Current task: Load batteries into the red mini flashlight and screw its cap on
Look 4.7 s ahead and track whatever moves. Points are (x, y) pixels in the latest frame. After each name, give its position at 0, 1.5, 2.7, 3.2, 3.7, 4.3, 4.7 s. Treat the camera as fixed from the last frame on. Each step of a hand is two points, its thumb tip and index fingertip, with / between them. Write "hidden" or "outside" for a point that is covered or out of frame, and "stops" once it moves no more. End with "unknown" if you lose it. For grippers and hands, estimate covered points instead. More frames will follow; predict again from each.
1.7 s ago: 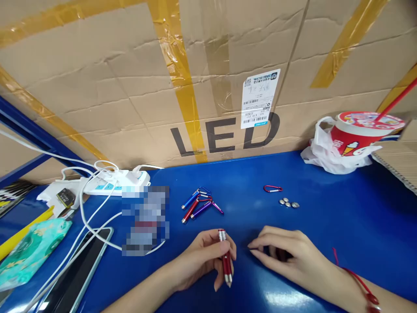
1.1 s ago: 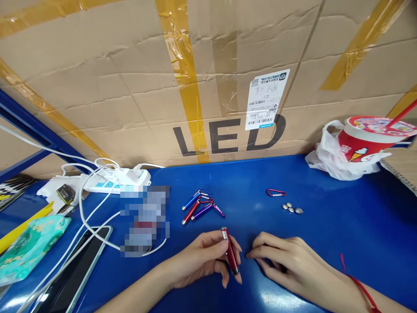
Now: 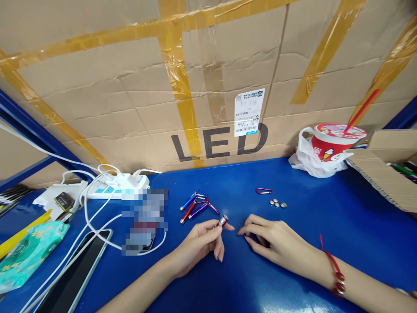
red mini flashlight: (220, 225) (218, 225) (230, 244) (225, 252) (227, 251) (229, 248) (230, 251)
silver button battery: (272, 203) (250, 221) hidden (245, 243) (236, 245) (237, 243) (239, 249)
left hand: (224, 223)/(235, 228) (225, 226)/(232, 226) (242, 242)/(247, 247) (232, 252)/(227, 256) (238, 254)/(229, 257) (236, 251)/(233, 249) (238, 257)/(233, 255)
right hand: (249, 236)/(237, 237) (255, 220)/(251, 223) (253, 228)/(248, 223) (246, 240)/(247, 240) (240, 247)/(235, 246) (247, 247)/(239, 248) (245, 253)/(237, 251)

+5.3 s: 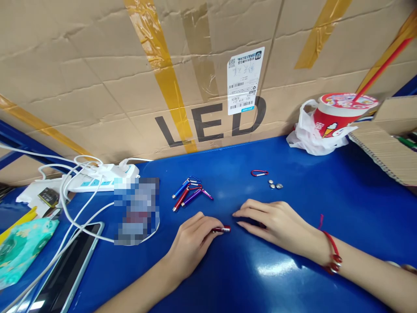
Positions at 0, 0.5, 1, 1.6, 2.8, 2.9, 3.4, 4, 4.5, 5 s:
red mini flashlight: (219, 230) (215, 223) (211, 223) (208, 226) (216, 235) (217, 238) (213, 236) (212, 237) (214, 234) (211, 232)
silver button battery: (236, 234) (239, 232) (238, 218) (239, 216) (228, 236) (228, 239) hidden hidden hidden hidden
silver button battery: (271, 182) (271, 182) (271, 182) (271, 182) (271, 182) (271, 182) hidden hidden (247, 208) (246, 211)
left hand: (222, 229)/(227, 228) (218, 225)/(225, 218) (212, 224)/(218, 222) (206, 227)/(212, 227) (224, 238)/(223, 236) (226, 240)/(224, 238) (216, 238)/(219, 240) (217, 238)/(217, 243) (218, 236)/(223, 237) (219, 234)/(221, 229)
right hand: (241, 221)/(234, 218) (239, 246)/(231, 229) (242, 220)/(237, 221) (243, 212)/(237, 219) (236, 242)/(226, 241) (237, 244)/(227, 244) (266, 186)/(265, 181) (254, 194)/(251, 194) (248, 207)/(242, 207) (247, 212)/(241, 211)

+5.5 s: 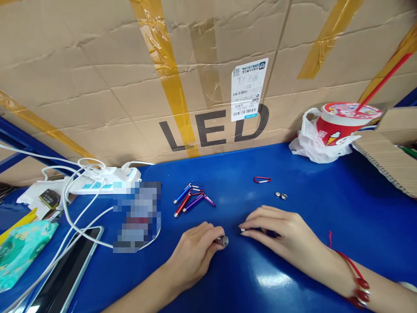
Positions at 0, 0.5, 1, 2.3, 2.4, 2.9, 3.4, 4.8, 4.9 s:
silver button battery: (242, 230) (233, 243) (236, 243) hidden hidden hidden hidden hidden hidden
silver button battery: (278, 194) (278, 194) (278, 194) hidden hidden (244, 220) (247, 224) (236, 227) (236, 230)
left hand: (221, 239)/(224, 241) (231, 251)/(231, 243) (231, 246)/(231, 239) (220, 240)/(223, 238) (220, 240)/(223, 239) (224, 243)/(225, 238) stops
right hand: (247, 230)/(239, 231) (242, 248)/(232, 249) (243, 246)/(236, 252) (273, 196)/(271, 198) (266, 201)/(263, 202) (250, 220)/(248, 221) (248, 222)/(250, 224) (239, 226)/(238, 227) (238, 227)/(234, 228)

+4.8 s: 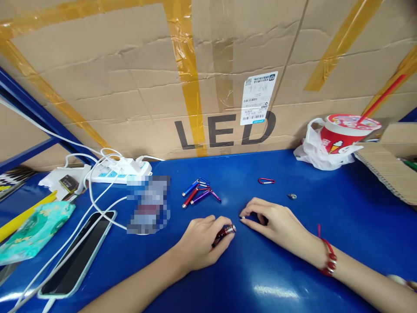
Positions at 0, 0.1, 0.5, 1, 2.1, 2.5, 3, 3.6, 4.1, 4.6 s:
small flashlight end cap: (293, 197) (293, 197) (293, 197) (293, 197) (277, 196) (260, 197) (251, 208) (253, 212) (251, 228) (239, 231)
right hand: (244, 219)/(242, 221) (243, 219)/(239, 221) (241, 228)/(234, 230) (242, 231)/(236, 231) (276, 198)/(275, 198) (264, 201)/(258, 199) (252, 212)/(254, 209) (250, 217)/(253, 215) (248, 236)/(251, 232) (240, 232)/(240, 238)

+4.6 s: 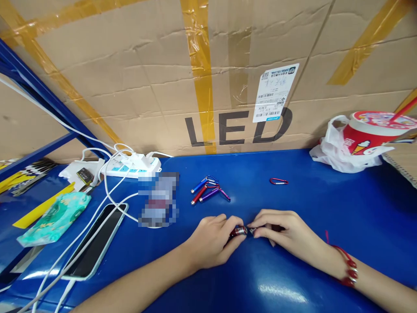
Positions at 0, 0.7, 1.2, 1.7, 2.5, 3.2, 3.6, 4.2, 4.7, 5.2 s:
red mini flashlight: (237, 231) (240, 234) (241, 235) (241, 226) (244, 237) (243, 234) (242, 232) (240, 229) (242, 232) (242, 232)
small flashlight end cap: (250, 230) (253, 231) (248, 232) (249, 220) (253, 230) (250, 230) (249, 227) (247, 220) (250, 224) (252, 225)
right hand: (252, 231)/(251, 237) (249, 233)/(253, 236) (244, 237)/(253, 242) (248, 230)/(249, 227) (253, 234)/(253, 242) (245, 230)/(253, 238) (245, 229)/(255, 238) (254, 233)/(247, 232) (256, 233)/(252, 237) (254, 228)/(252, 231)

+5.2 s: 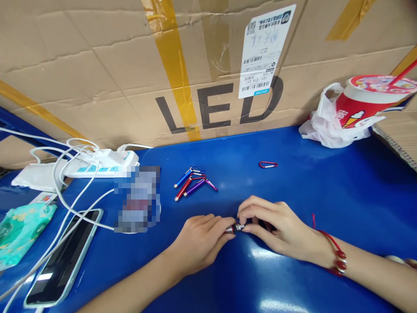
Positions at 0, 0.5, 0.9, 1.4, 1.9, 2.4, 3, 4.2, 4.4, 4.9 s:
red mini flashlight: (230, 229) (232, 231) (230, 226) (230, 229) (233, 228) (225, 220) (225, 223) (224, 224) (224, 224) (227, 227)
small flashlight end cap: (239, 228) (239, 230) (239, 226) (238, 230) (238, 227) (232, 220) (232, 224) (232, 223) (232, 224) (235, 226)
left hand: (236, 234)/(236, 227) (236, 237)/(239, 223) (233, 232)/(235, 219) (231, 230)/(238, 224) (226, 227)/(239, 223) (222, 221)/(231, 219) (225, 224)/(233, 223) (227, 225)/(236, 222) (228, 226)/(236, 223) (231, 229)/(238, 225)
right hand: (243, 224)/(241, 226) (239, 230)/(244, 233) (238, 226)/(245, 230) (235, 232)/(241, 232) (235, 229)/(241, 235) (238, 223)/(232, 218) (242, 222)/(233, 225) (231, 222)/(233, 227) (231, 221)/(234, 225) (233, 226)/(238, 226)

